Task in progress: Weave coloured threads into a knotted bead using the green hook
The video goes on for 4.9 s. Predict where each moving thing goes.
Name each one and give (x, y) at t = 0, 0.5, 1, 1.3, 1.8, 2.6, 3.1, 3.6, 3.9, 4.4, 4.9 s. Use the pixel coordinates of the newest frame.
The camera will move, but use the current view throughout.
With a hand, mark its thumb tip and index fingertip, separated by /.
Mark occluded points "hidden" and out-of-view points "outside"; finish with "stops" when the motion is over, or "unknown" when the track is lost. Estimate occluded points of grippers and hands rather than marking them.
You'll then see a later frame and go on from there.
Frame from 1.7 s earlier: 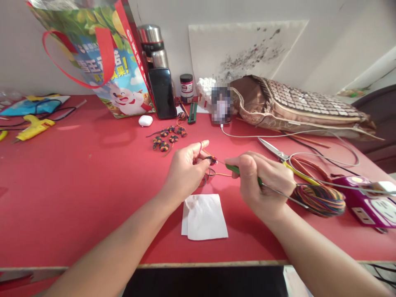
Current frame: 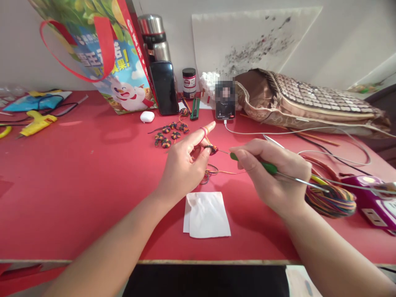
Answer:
green-handled crochet hook: (255, 163) (260, 155) (253, 151) (246, 150) (243, 151) (246, 153) (243, 160) (244, 163) (244, 169) (247, 157) (250, 156)
multicoloured knotted thread bead with trailing threads: (212, 149) (215, 152) (219, 147) (216, 146) (217, 147) (220, 150) (218, 152) (218, 152) (221, 152) (217, 147) (214, 147)
left hand: (213, 149)/(223, 130) (222, 146)/(225, 140) (227, 149)/(223, 127) (219, 145)/(215, 123) (225, 145)/(213, 120) (228, 149)/(215, 119) (227, 147)/(207, 121) (230, 150)/(209, 119) (233, 148)/(217, 118) (226, 146)/(210, 117) (222, 143)/(207, 116)
right hand: (234, 152)/(235, 166) (247, 141)/(242, 150) (253, 135)/(238, 143) (250, 132)/(230, 140) (242, 136)/(227, 143) (254, 134)/(231, 146) (236, 146)/(222, 149) (229, 152)/(218, 157) (228, 166)/(217, 159) (245, 148)/(230, 145) (244, 149)/(234, 145)

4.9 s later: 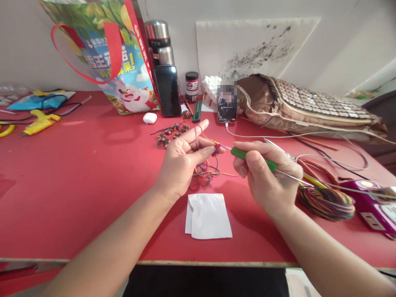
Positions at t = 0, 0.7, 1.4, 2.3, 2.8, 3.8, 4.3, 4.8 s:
green-handled crochet hook: (252, 158) (260, 159) (269, 158) (253, 150) (244, 149) (239, 155) (239, 155) (244, 148)
multicoloured knotted thread bead with trailing threads: (217, 148) (213, 149) (214, 157) (222, 150) (220, 149) (220, 156) (223, 155) (222, 147)
left hand: (226, 145)/(210, 119) (225, 146)/(218, 123) (228, 161)/(229, 143) (230, 150)/(225, 127) (225, 149)/(217, 125) (230, 156)/(221, 130) (235, 160)/(225, 132) (231, 151)/(219, 128)
right hand: (247, 152)/(237, 147) (252, 151)/(241, 149) (261, 150)/(252, 150) (259, 129)/(240, 142) (247, 132)/(231, 143) (242, 138)/(221, 151) (238, 138)/(229, 146) (245, 131)/(234, 138)

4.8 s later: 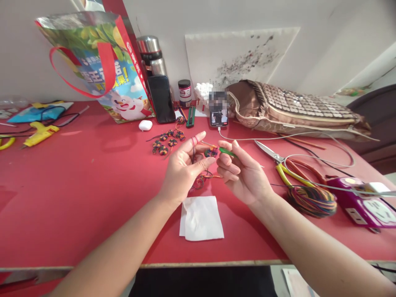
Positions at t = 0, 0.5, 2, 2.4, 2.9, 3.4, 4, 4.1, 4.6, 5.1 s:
green-handled crochet hook: (230, 153) (225, 155) (225, 156) (226, 158) (226, 163) (232, 160) (245, 160) (245, 160) (241, 159) (239, 159)
multicoloured knotted thread bead with trailing threads: (212, 153) (208, 154) (208, 153) (208, 154) (208, 155) (210, 163) (215, 169) (214, 168) (210, 161) (207, 158)
left hand: (219, 157)/(208, 135) (215, 157)/(207, 133) (211, 154)/(204, 136) (212, 154)/(200, 132) (213, 155)/(202, 131) (220, 167)/(214, 141) (217, 172)/(223, 155) (215, 170)/(220, 162) (210, 163)/(210, 144) (207, 158)/(208, 149)
right hand: (230, 138)/(221, 144) (220, 143)/(217, 146) (222, 144)/(216, 147) (223, 146)/(214, 148) (217, 154)/(213, 149) (229, 133)/(224, 157) (248, 128)/(235, 161) (249, 128)/(236, 160) (249, 127)/(232, 158) (250, 128)/(232, 159)

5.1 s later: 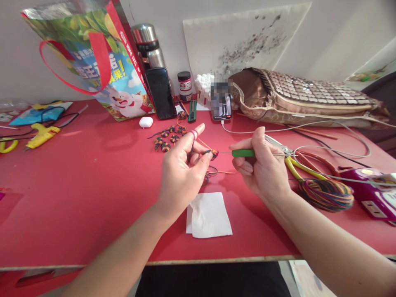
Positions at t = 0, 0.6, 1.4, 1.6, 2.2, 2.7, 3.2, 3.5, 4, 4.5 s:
green-handled crochet hook: (246, 153) (243, 157) (246, 152) (245, 152) (238, 152) (251, 153) (252, 153) (253, 154) (255, 161) (250, 168)
multicoloured knotted thread bead with trailing threads: (212, 153) (207, 149) (212, 151) (212, 151) (218, 155) (219, 162) (217, 161) (216, 162) (212, 162) (213, 156)
left hand: (212, 153)/(212, 144) (206, 147)/(205, 141) (212, 149)/(204, 127) (213, 149)/(205, 127) (224, 155)/(206, 126) (220, 162)/(218, 129) (216, 161)/(213, 128) (211, 162)/(212, 129) (204, 161)/(215, 134) (218, 154)/(207, 136)
right hand: (259, 118)/(238, 153) (250, 132)/(227, 151) (265, 118)/(235, 150) (255, 120)/(234, 149) (247, 123)/(223, 145) (266, 110)/(239, 153) (261, 116)/(241, 152) (267, 119)/(242, 156) (249, 139)/(233, 164) (249, 151)/(224, 164)

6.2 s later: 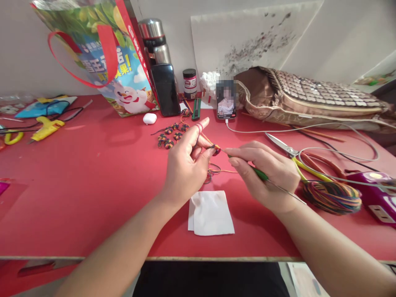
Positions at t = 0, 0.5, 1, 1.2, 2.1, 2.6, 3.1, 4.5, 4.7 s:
green-handled crochet hook: (252, 168) (257, 159) (263, 151) (262, 150) (248, 149) (252, 154) (248, 150) (248, 152) (245, 152)
left hand: (212, 148)/(212, 121) (208, 150)/(219, 123) (221, 151)/(227, 130) (227, 152)/(225, 126) (221, 146)/(214, 124) (226, 148)/(217, 122) (228, 144)/(216, 120) (231, 152)/(216, 122) (230, 151)/(213, 120)
right hand: (229, 160)/(219, 159) (235, 151)/(235, 164) (249, 141)/(242, 148) (249, 141)/(245, 148) (248, 130)/(233, 136) (249, 142)/(234, 147) (245, 134)/(232, 142) (241, 144)/(231, 143) (236, 142)/(227, 142)

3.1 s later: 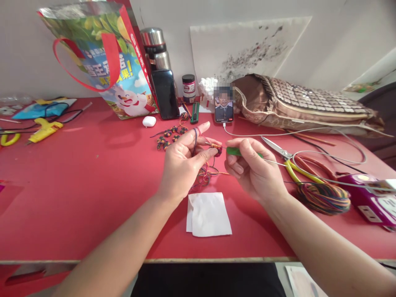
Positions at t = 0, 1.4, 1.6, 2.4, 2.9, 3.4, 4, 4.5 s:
green-handled crochet hook: (244, 153) (244, 155) (241, 154) (239, 158) (242, 155) (242, 156) (248, 154) (254, 154)
left hand: (225, 147)/(214, 124) (228, 154)/(214, 126) (227, 153)/(211, 124) (219, 146)/(205, 127) (222, 146)/(207, 127) (225, 151)/(213, 130) (221, 147)/(208, 126) (221, 149)/(209, 125)
right hand: (240, 138)/(229, 145) (237, 147)/(227, 146) (233, 145)/(224, 145) (233, 152)/(224, 142) (235, 148)/(225, 142) (235, 148)/(222, 143) (242, 144)/(230, 146) (245, 142)/(234, 146)

